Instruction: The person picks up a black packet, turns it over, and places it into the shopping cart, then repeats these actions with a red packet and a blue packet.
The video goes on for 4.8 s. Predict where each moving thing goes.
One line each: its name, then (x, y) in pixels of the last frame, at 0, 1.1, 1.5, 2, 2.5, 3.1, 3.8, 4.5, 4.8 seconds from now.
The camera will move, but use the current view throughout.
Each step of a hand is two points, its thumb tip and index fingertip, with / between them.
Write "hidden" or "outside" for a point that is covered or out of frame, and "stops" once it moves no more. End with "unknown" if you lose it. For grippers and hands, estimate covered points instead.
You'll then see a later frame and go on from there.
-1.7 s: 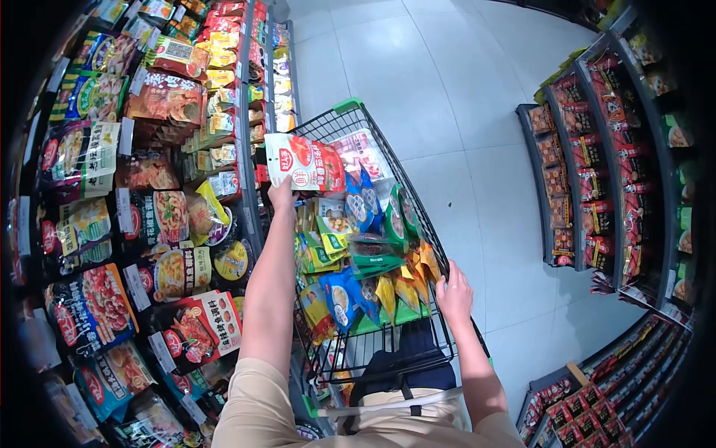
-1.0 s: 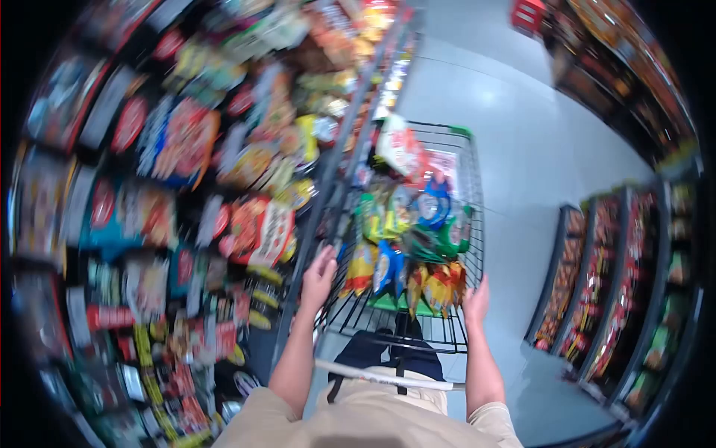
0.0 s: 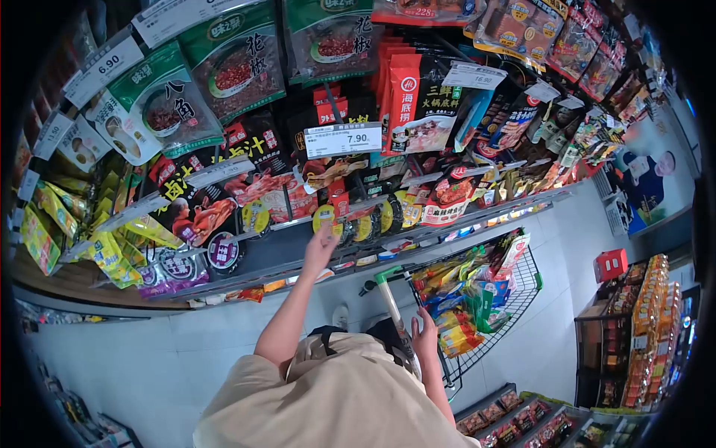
small red and dark spice packet: (351, 209) (353, 214) (358, 218) (360, 221) (352, 246) (412, 294) (536, 302) (550, 276) (547, 277)
left hand: (341, 242)/(335, 225) (352, 187)/(349, 188) (352, 197)/(349, 196) (343, 210)/(349, 198) (348, 232)/(346, 229) (396, 289)/(405, 284) (458, 281)/(460, 269) (422, 276)/(423, 265) (422, 277)/(423, 267)
right hand: (414, 319)/(421, 307) (415, 327)/(420, 318) (416, 326)/(420, 316) (415, 323)/(419, 313) (411, 323)/(416, 310) (408, 311)/(422, 303) (516, 315)/(513, 327) (538, 283)/(533, 290) (535, 288)/(529, 294)

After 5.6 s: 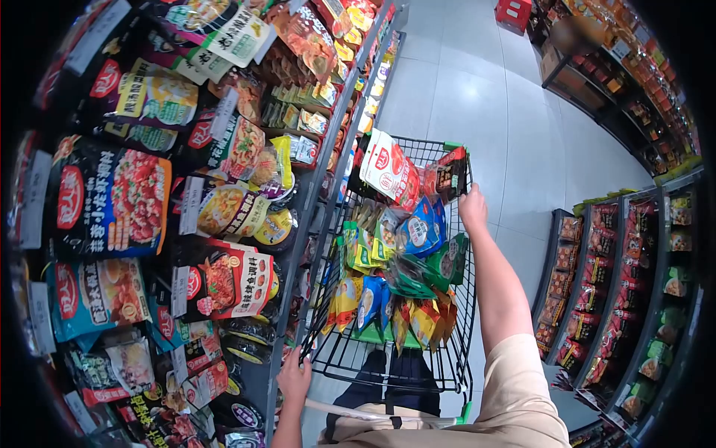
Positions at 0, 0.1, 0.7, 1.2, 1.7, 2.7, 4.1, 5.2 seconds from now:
wire shopping cart with green trim: (397, 267) (398, 267) (396, 273) (398, 270) (393, 260) (403, 228) (403, 230) (394, 242)
small red and dark spice packet: (446, 176) (437, 127) stops
black and red grilled fish seasoning packet: (228, 280) (228, 280) (228, 280) (228, 280) (228, 280) (228, 280) (225, 283) (249, 296)
left hand: (305, 360)/(298, 348) (304, 360)/(297, 348) (298, 363)/(295, 353) (294, 361)/(292, 352) (290, 364)/(280, 350) (307, 352)/(298, 331) (195, 312)/(195, 303) (213, 313)/(222, 308)
right hand: (464, 195)/(472, 188) (466, 205)/(475, 194) (399, 339)/(400, 328) (400, 368)/(400, 360) (396, 352)/(397, 343) (416, 315)/(416, 307) (371, 336)/(376, 319) (349, 349)/(351, 332)

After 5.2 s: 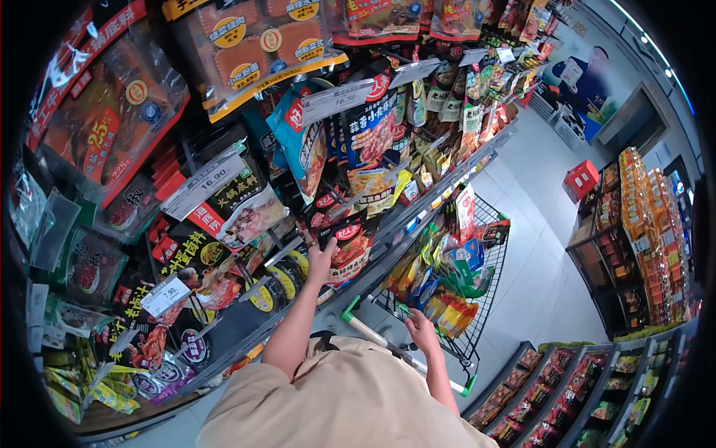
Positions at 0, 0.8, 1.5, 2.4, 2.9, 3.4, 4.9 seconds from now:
wire shopping cart with green trim: (442, 280) (460, 279) (460, 279) (446, 274) (440, 272) (435, 274) (440, 277)
black and red grilled fish seasoning packet: (347, 249) (350, 304) (415, 301) (504, 229) (492, 218) (497, 226) (490, 237)
left hand: (333, 238)/(336, 241) (328, 293)/(327, 275) (407, 280)/(404, 265) (366, 295)/(359, 293) (360, 294)/(353, 293) stops
right hand: (407, 320)/(411, 310) (390, 311)/(390, 285) (458, 320)/(456, 306) (511, 232)/(504, 237) (502, 217)/(497, 220) (512, 230)/(507, 231) (449, 343)/(451, 336)

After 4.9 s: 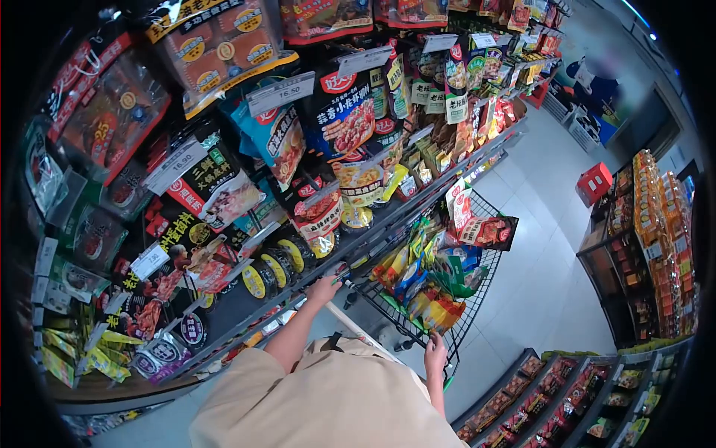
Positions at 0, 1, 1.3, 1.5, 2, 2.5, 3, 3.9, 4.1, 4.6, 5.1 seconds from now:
black hot pot base packet with red stripe: (213, 185) (213, 185) (213, 185) (213, 185) (209, 182) (219, 175) (225, 178) (228, 192) (229, 196) (227, 207) (235, 227)
left hand: (341, 284)/(335, 279) (324, 300)/(323, 288) (295, 298)/(299, 286) (250, 295)/(254, 280) (210, 249)/(203, 233) (213, 226)/(195, 208) (215, 220)/(197, 209) (212, 231)/(198, 211) (214, 240)/(202, 217) (218, 251)/(205, 226) (228, 266)/(213, 241)
right hand: (432, 340)/(435, 333) (388, 315)/(389, 308) (344, 282)/(342, 274) (292, 252)/(289, 234) (214, 180)/(228, 150) (224, 189)/(239, 163) (226, 190)/(239, 163) (225, 207)/(242, 179) (228, 214)/(241, 185) (226, 229)/(245, 194) (235, 250)/(257, 211)

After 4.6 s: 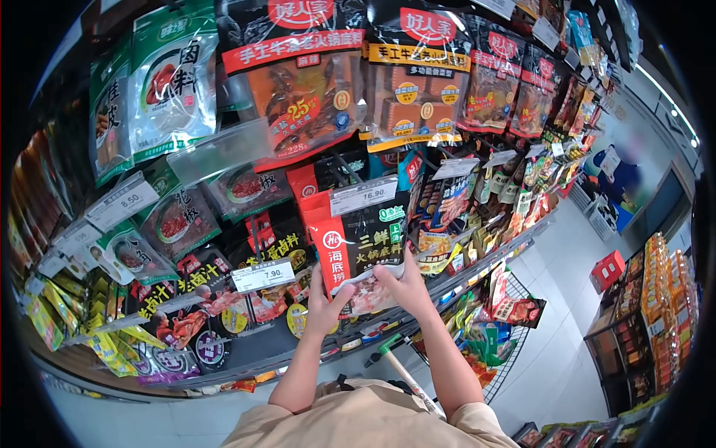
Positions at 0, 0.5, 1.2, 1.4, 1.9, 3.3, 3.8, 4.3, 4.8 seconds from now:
black hot pot base packet with red stripe: (358, 246) (354, 267) (397, 342) (417, 340) (486, 336) (483, 311) stops
left hand: (352, 286)/(333, 258) (351, 302)/(331, 274) (388, 362)/(392, 340) (415, 356)/(422, 336) (503, 320)/(507, 316) (491, 297)/(487, 301) (488, 302)/(482, 305) (481, 297)/(477, 300) (487, 299)/(483, 301)
right hand: (375, 267)/(388, 240) (377, 288)/(394, 258) (435, 342)/(448, 324) (458, 345)/(473, 329) (512, 340)/(526, 329) (515, 358)/(520, 353) (481, 349)/(479, 349) (506, 332)/(514, 333) (502, 336)/(500, 340)

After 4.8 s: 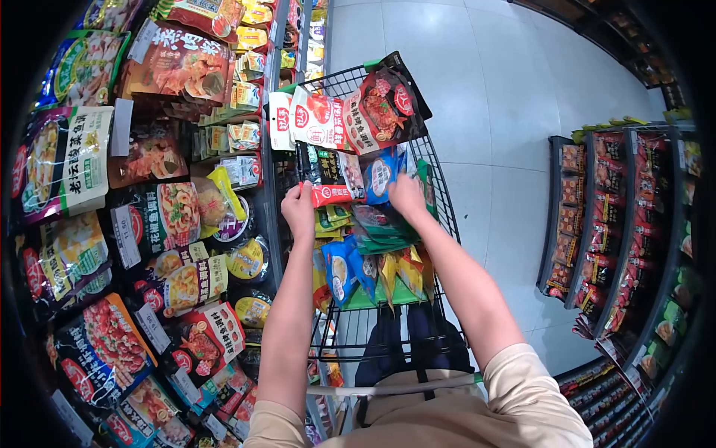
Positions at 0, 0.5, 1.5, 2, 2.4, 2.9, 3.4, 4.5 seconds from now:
wire shopping cart with green trim: (369, 230) (369, 230) (369, 230) (369, 230) (361, 276) (354, 298) (334, 368) outside
black hot pot base packet with red stripe: (331, 176) (357, 182) (364, 176) (361, 173) (361, 173) (361, 173) (361, 173) hidden
blue seasoning packets: (383, 176) (391, 184) (398, 170) (395, 172) (395, 172) (395, 172) hidden hidden
left hand: (306, 183)/(308, 187) (359, 189)/(352, 189) (377, 210)/(368, 193) (318, 320)/(314, 305) (308, 397)/(302, 383) (322, 413)/(317, 401) (280, 444)/(258, 436) outside
right hand: (394, 183)/(398, 186) (398, 209)/(404, 212) (391, 198)/(401, 194) (398, 274)/(396, 263) (400, 369)/(398, 360) (397, 376)/(395, 371) (360, 412)/(357, 398) outside

